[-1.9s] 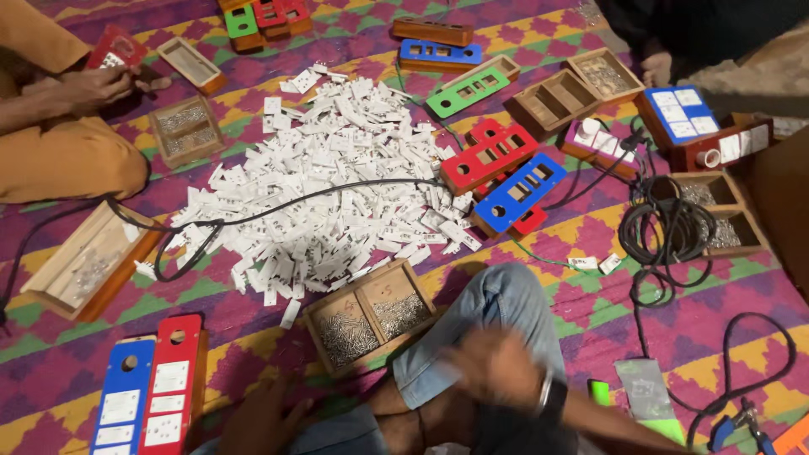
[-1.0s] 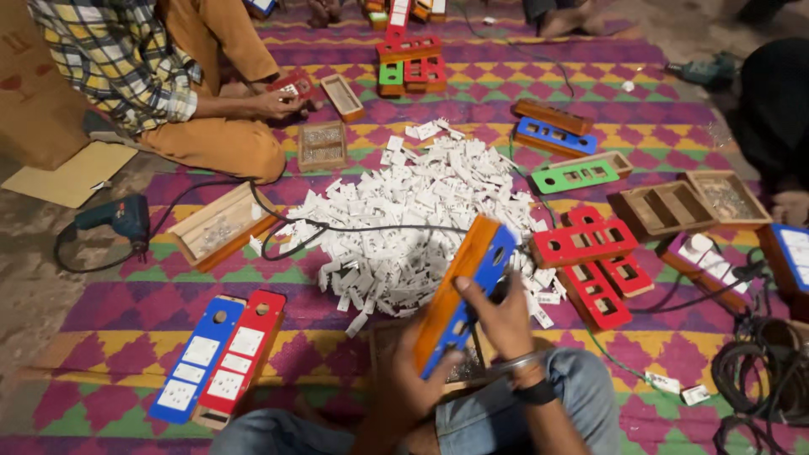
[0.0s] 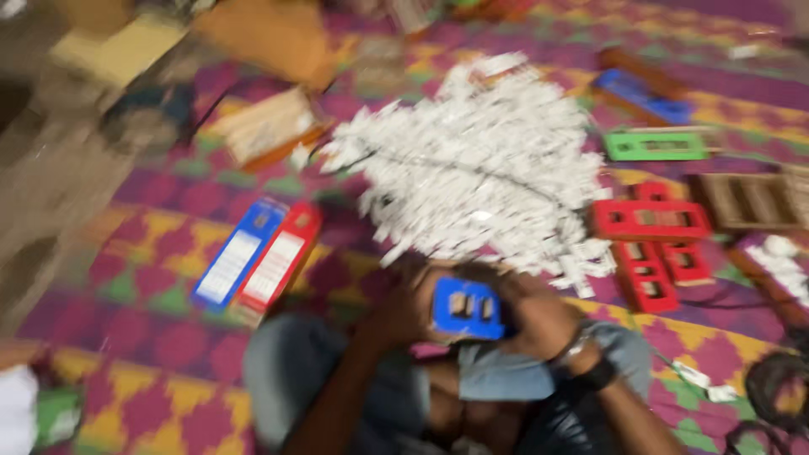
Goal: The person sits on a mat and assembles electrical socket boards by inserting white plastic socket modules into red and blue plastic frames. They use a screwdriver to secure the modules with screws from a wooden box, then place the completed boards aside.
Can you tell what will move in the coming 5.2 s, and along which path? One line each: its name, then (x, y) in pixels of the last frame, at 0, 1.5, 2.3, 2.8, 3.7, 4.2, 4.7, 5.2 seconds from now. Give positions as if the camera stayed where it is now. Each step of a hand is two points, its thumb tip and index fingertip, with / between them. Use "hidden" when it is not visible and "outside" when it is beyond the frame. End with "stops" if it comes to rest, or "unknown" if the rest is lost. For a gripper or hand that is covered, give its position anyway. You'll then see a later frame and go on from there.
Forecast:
blue plastic faceplate with cutouts: (470, 310) (533, 275) (535, 272) (542, 260) (458, 272) (455, 281) (450, 272) (456, 272)
long wooden socket board base: (458, 326) (355, 264) (369, 259) (386, 248) (350, 267) stops
left hand: (457, 340)/(450, 277) (341, 323)/(313, 284) (347, 312)/(331, 248) (392, 270)/(365, 224) (427, 242)/(445, 241) (417, 259)/(438, 252) (411, 254)/(436, 248) (412, 254)/(442, 250)
right hand: (499, 346)/(489, 275) (509, 285)/(531, 261) (501, 291)/(536, 259) (503, 293)/(545, 253) (705, 211)/(716, 175) (739, 239)/(751, 226) (642, 416)/(642, 402) (627, 420)/(635, 411)

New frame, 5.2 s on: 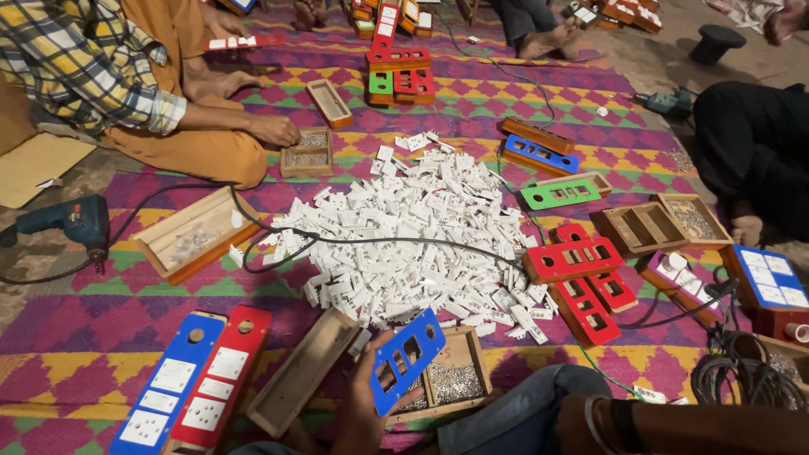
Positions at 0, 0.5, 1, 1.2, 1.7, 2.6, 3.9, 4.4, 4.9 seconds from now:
left hand: (364, 347)/(391, 335) (367, 344)/(395, 337) (369, 345)/(395, 339) (371, 345)/(398, 340) (375, 347)/(400, 342) stops

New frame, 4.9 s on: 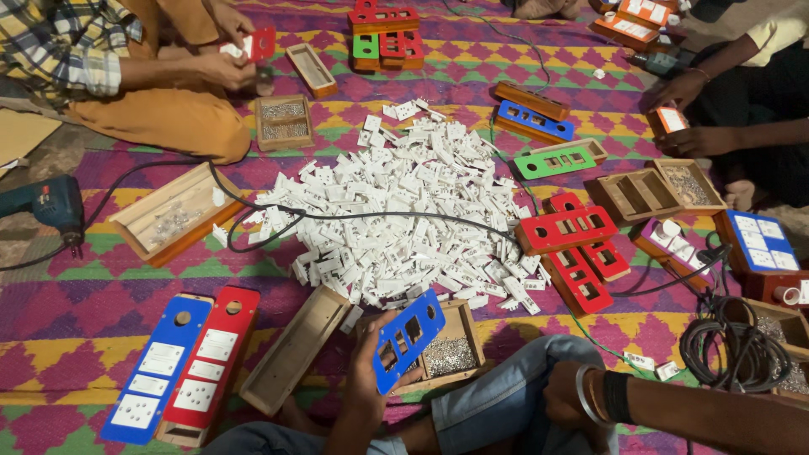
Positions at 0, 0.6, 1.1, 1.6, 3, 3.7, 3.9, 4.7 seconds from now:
blue plastic faceplate with cutouts: (408, 340) (407, 335) (354, 294) (295, 274) (377, 296) (448, 307) (453, 305) (356, 290)
white square socket module: hidden hidden hidden hidden (488, 226) (426, 336) (430, 339) (347, 329)
left hand: (370, 326)/(392, 317) (363, 327)/(389, 315) (291, 316)/(318, 289) (232, 312)/(260, 282) (324, 306)/(352, 284) (400, 324)/(426, 301) (440, 355)/(424, 318) (336, 314)/(329, 292)
right hand: (609, 454)/(587, 413) (544, 442)/(537, 415) (504, 454)/(497, 416) (422, 173)/(432, 172) (485, 220)/(483, 222) (434, 339)/(437, 330) (442, 335)/(445, 340) (413, 378)/(409, 372)

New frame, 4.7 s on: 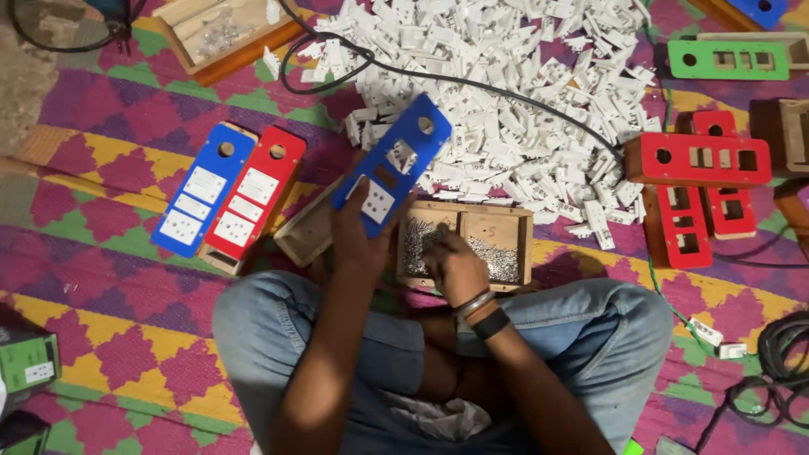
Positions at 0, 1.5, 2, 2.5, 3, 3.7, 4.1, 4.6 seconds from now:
blue plastic faceplate with cutouts: (393, 164) (466, 197) (471, 195) (428, 169) (442, 179) (501, 221) (486, 203) (539, 198)
white square socket module: (375, 201) (439, 227) (443, 226) (404, 203) (418, 210) (458, 247) (445, 226) (487, 222)
left hand: (366, 184)/(365, 160) (433, 206)/(442, 187) (445, 214)/(447, 187) (392, 189)/(404, 171) (405, 193)/(412, 176) (451, 232)/(459, 227) (428, 211)/(445, 196) (491, 267)/(487, 220)
right hand: (430, 261)/(428, 256) (450, 246)/(448, 244) (449, 249)/(459, 247) (447, 248)/(451, 243) (451, 256)/(449, 246) (465, 232)/(468, 228) (491, 224)/(496, 236) (536, 206)/(526, 217)

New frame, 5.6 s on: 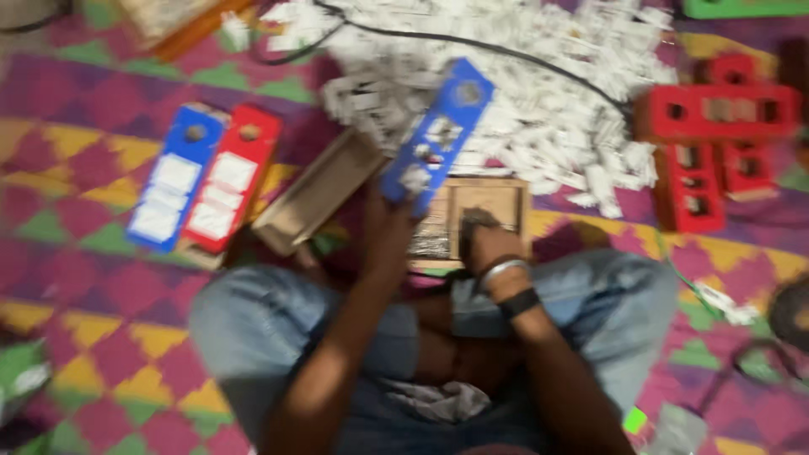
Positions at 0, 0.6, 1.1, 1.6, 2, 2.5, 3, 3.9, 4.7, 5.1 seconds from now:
blue plastic faceplate with cutouts: (437, 135) (470, 144) (469, 146) (439, 140) (453, 134) (478, 143) (473, 144) (509, 162) (515, 170) (515, 165)
white square socket module: (415, 178) (441, 188) (443, 189) (421, 180) (432, 176) (451, 184) (448, 182) (470, 199) (478, 206) (478, 205)
left hand: (417, 192)/(394, 163) (437, 200)/(424, 179) (442, 203)/(430, 182) (427, 195)/(413, 175) (428, 191)/(412, 164) (441, 203)/(438, 170) (440, 199)/(437, 168) (460, 210)/(460, 181) (467, 219)/(469, 187) (466, 219)/(467, 185)
right hand: (471, 243)/(474, 240) (468, 201)/(465, 202) (459, 201)/(461, 199) (446, 228)/(439, 203) (484, 229)/(485, 213) (485, 239)/(492, 229) (484, 239)/(493, 240) (483, 195)/(486, 187) (500, 186)/(502, 190) (497, 189)/(513, 194)

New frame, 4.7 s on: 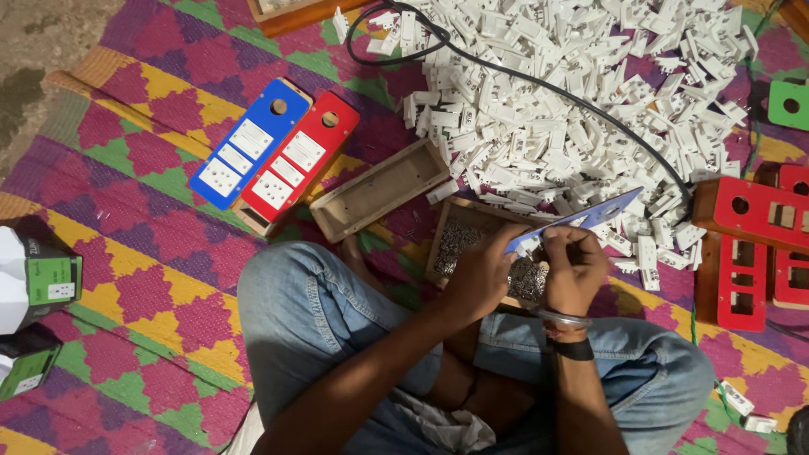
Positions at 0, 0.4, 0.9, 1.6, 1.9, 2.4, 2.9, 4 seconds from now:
blue plastic faceplate with cutouts: (573, 221) (574, 217) (580, 219) (491, 146) (504, 162) (533, 189) (553, 221) (508, 185)
white square socket module: (527, 245) (528, 245) (537, 237) (447, 194) (460, 201) (479, 219) (499, 241) (467, 213)
white narrow switch module: hidden hidden hidden hidden hidden (589, 243) (522, 227) (484, 199)
left hand: (513, 255)/(524, 226) (512, 255)/(523, 224) (510, 255)/(536, 228) (456, 216)/(427, 157) (467, 220)/(446, 157) (484, 241)/(474, 175) (502, 255)/(503, 202) (477, 225)/(462, 170)
right hand: (550, 232)/(552, 237) (547, 234)/(561, 243) (600, 227)/(581, 240) (576, 185)/(597, 182) (595, 194)/(620, 174) (572, 246)/(604, 224) (514, 244)/(529, 232) (475, 259)/(476, 254)

